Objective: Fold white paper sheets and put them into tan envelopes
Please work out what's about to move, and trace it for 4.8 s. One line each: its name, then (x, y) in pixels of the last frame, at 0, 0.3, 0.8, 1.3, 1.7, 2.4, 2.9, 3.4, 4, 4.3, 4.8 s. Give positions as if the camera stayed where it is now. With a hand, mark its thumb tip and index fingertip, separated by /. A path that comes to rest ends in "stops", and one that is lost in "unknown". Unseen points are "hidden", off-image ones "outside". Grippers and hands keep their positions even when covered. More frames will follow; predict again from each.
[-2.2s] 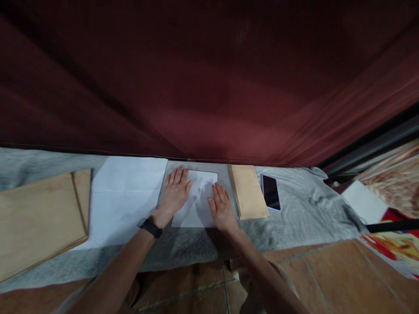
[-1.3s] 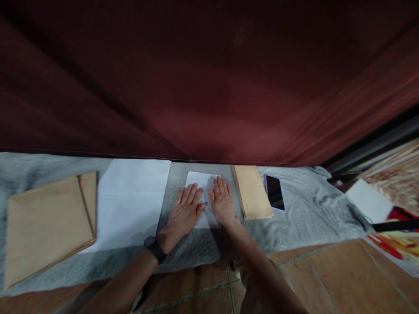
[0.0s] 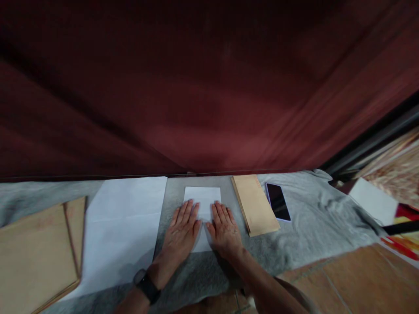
folded white paper sheet: (202, 217) (202, 217) (202, 217) (200, 218) (202, 199) (195, 245) (199, 245) (197, 244) (201, 244) (200, 243) (199, 225)
left hand: (197, 223)/(198, 206) (192, 221)/(190, 204) (189, 217)/(186, 201) (188, 206)/(182, 195) (190, 200)/(186, 196) (181, 233)/(188, 228) (212, 230)/(217, 215) (199, 225)/(205, 208) (194, 222)/(191, 204) (197, 222)/(196, 204) (211, 231)/(212, 212)
right hand: (209, 224)/(212, 206) (215, 227)/(218, 208) (220, 210)/(222, 196) (216, 202)/(215, 203) (226, 194)/(222, 195) (223, 258)/(213, 268) (227, 244)/(220, 258) (199, 241)/(203, 217) (220, 223)/(219, 215) (217, 220)/(217, 220) (217, 208)/(216, 205)

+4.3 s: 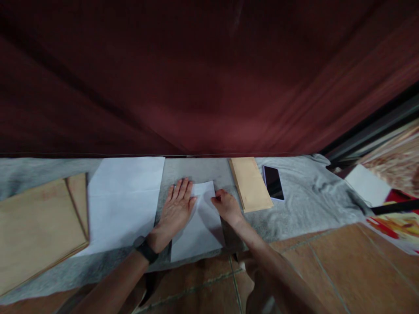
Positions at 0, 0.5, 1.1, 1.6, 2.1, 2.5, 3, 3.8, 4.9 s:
folded white paper sheet: (197, 217) (196, 202) (195, 202) (194, 202) (194, 202) (196, 201) (196, 202) (196, 202) (195, 184)
left hand: (194, 199)/(193, 183) (207, 207)/(208, 191) (198, 208)/(201, 191) (190, 208)/(187, 190) (203, 223)/(205, 202) (201, 237)/(201, 208) (200, 234)/(199, 208) (191, 224)/(183, 202) (177, 185)/(165, 169)
right hand: (213, 198)/(213, 199) (214, 187)/(213, 185) (196, 201)/(197, 186) (205, 206)/(208, 188) (209, 206)/(211, 189) (214, 206)/(213, 190) (212, 213)/(209, 195) (214, 215)/(215, 195) (213, 182)/(215, 183)

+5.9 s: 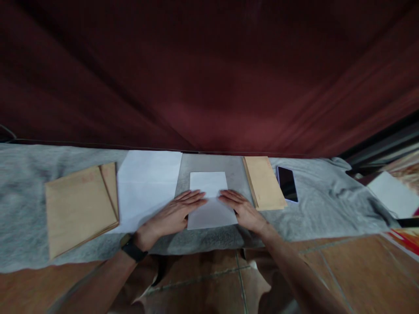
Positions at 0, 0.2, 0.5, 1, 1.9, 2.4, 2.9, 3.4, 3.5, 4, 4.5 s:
folded white paper sheet: (210, 199) (210, 199) (210, 197) (209, 188) (209, 184) stops
left hand: (185, 215)/(208, 203) (188, 226)/(207, 212) (195, 218)/(202, 215) (196, 193)/(195, 197) (194, 182)/(190, 183) (194, 181)/(190, 183) (194, 180)/(191, 183) (202, 181)/(201, 175) (213, 186)/(212, 174) (211, 187)/(207, 175) (207, 188)/(200, 175)
right hand: (230, 211)/(217, 201) (234, 218)/(219, 209) (230, 213)/(223, 211) (225, 191)/(226, 195) (222, 180)/(228, 180) (220, 177)/(221, 173) (206, 186)/(210, 174) (208, 186)/(210, 173) (210, 189)/(209, 175) (213, 185)/(212, 173) (218, 183)/(222, 172)

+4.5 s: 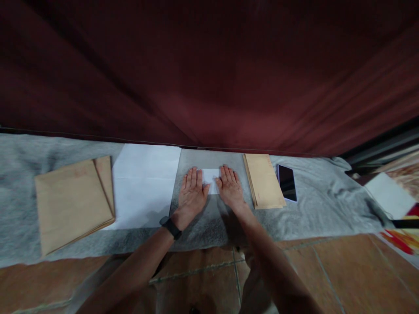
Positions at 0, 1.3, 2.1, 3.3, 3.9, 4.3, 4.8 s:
left hand: (207, 185)/(199, 172) (211, 193)/(221, 178) (211, 192)/(213, 176) (212, 192)/(213, 179) (209, 186)/(208, 173) stops
right hand: (218, 180)/(222, 169) (214, 189)/(210, 175) (213, 185)/(212, 173) (220, 183)/(219, 171) (215, 186)/(216, 174) (217, 184)/(220, 172) (218, 182)/(219, 170)

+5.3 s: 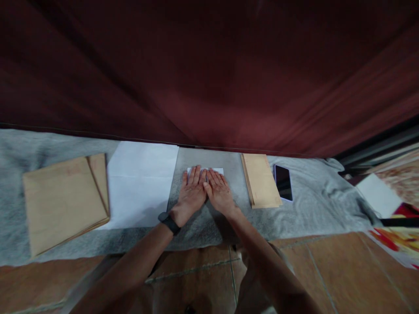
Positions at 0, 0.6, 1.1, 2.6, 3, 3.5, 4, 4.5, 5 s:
left hand: (203, 185)/(205, 172) (203, 183)/(201, 170) (203, 182)/(201, 169) (204, 177)/(202, 174) (202, 177)/(199, 174) (197, 175)/(196, 165) (198, 175)/(196, 164) (205, 176)/(206, 165) (213, 184)/(209, 171)
right hand: (205, 185)/(206, 172) (214, 181)/(220, 170) (224, 179)/(224, 174) (211, 181)/(206, 175) (224, 175)/(222, 169) (223, 179)/(223, 169) (209, 181)/(204, 172) (201, 190)/(201, 176) (210, 187)/(208, 172)

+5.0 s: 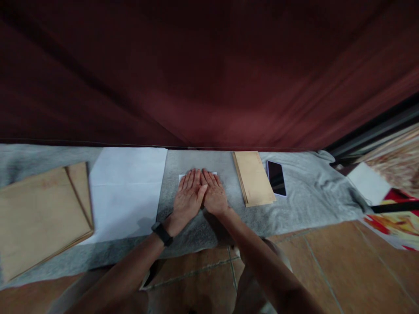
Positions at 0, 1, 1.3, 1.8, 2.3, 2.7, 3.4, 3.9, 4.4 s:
left hand: (204, 186)/(200, 172) (198, 189)/(196, 174) (196, 188)/(194, 174) (192, 191)/(193, 175) (197, 185)/(202, 169) (199, 190)/(203, 174) (198, 188)/(203, 175) (203, 189)/(201, 175) (202, 189)/(197, 174)
right hand: (202, 188)/(200, 174) (209, 183)/(211, 171) (213, 180)/(218, 169) (192, 188)/(194, 174) (201, 184)/(197, 174) (203, 186)/(201, 175) (202, 185)/(202, 174) (208, 183)/(209, 171) (213, 181)/(215, 169)

